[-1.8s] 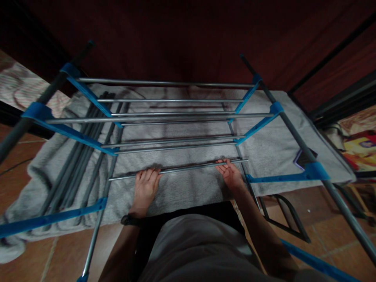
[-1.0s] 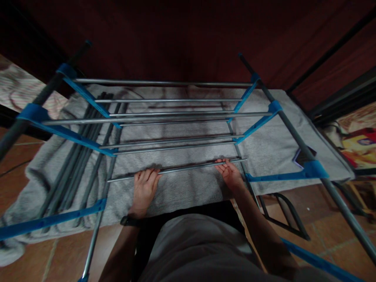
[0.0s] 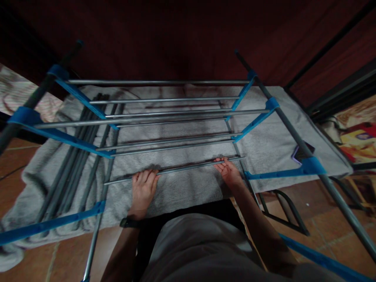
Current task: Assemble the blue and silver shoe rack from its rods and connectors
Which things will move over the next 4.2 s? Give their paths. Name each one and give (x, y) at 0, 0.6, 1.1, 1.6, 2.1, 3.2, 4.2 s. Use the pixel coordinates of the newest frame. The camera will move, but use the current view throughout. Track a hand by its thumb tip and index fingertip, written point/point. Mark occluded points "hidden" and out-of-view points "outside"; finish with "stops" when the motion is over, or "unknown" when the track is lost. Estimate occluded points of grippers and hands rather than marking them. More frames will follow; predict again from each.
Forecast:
silver metal rod: (177, 168) (178, 168) (177, 168) (178, 168) (177, 168) (182, 169) (184, 173)
right hand: (224, 158)/(224, 160) (225, 159)/(224, 160) (224, 158)/(224, 160) (224, 158)/(224, 159) (224, 158)/(224, 160) (224, 160)/(224, 160) (225, 167)/(223, 167)

